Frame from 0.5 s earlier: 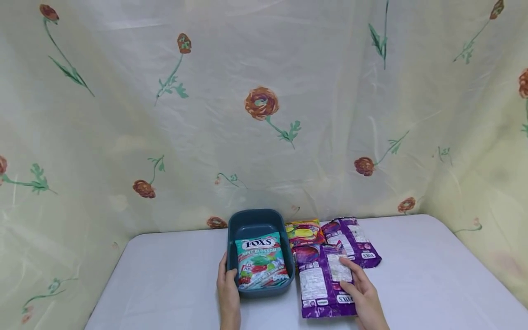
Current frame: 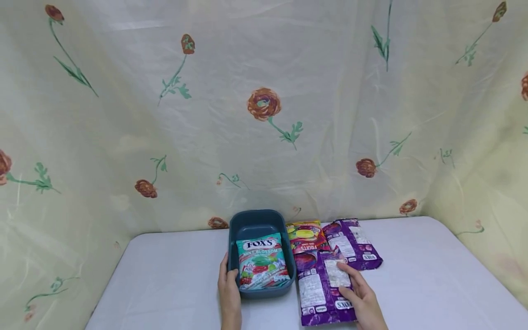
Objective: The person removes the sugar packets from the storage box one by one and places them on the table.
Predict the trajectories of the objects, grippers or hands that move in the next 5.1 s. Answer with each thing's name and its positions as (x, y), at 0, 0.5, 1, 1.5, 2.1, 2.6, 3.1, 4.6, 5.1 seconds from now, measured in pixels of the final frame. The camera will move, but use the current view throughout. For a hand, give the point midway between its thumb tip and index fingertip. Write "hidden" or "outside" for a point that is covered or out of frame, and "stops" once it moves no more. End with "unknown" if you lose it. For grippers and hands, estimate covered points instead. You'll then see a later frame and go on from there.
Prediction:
purple Fox's candy packet: (324, 287) (326, 294) (326, 299) stops
right hand: (342, 266) (343, 273) (344, 278) (344, 284) (343, 285) (348, 277) (337, 271) (294, 254) (281, 248)

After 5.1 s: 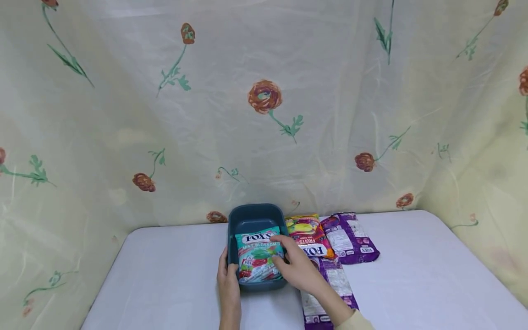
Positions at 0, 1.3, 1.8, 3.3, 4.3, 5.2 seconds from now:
teal Fox's mint candy packet: (261, 257) (259, 256) (258, 251) (256, 247) (256, 242) (263, 243)
right hand: (280, 241) (276, 235) (273, 231) (269, 233) (274, 228) (286, 227)

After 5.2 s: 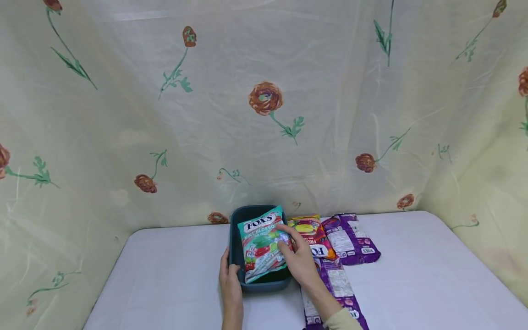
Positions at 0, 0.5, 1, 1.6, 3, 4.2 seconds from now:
teal Fox's mint candy packet: (264, 244) (271, 244) (283, 245) (290, 251) (323, 260) (349, 276)
right hand: (287, 228) (295, 229) (308, 230) (315, 233) (348, 242) (373, 257)

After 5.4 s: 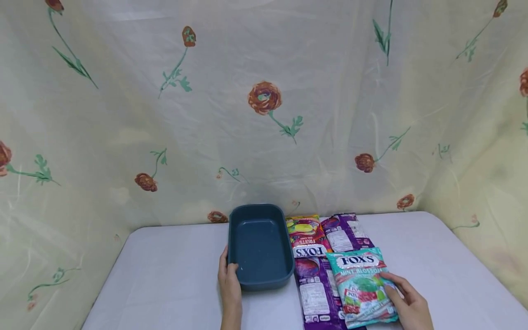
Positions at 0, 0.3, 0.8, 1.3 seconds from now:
teal Fox's mint candy packet: (362, 287) (368, 290) (375, 291) (376, 291)
right hand: (383, 268) (388, 273) (396, 276) (398, 276)

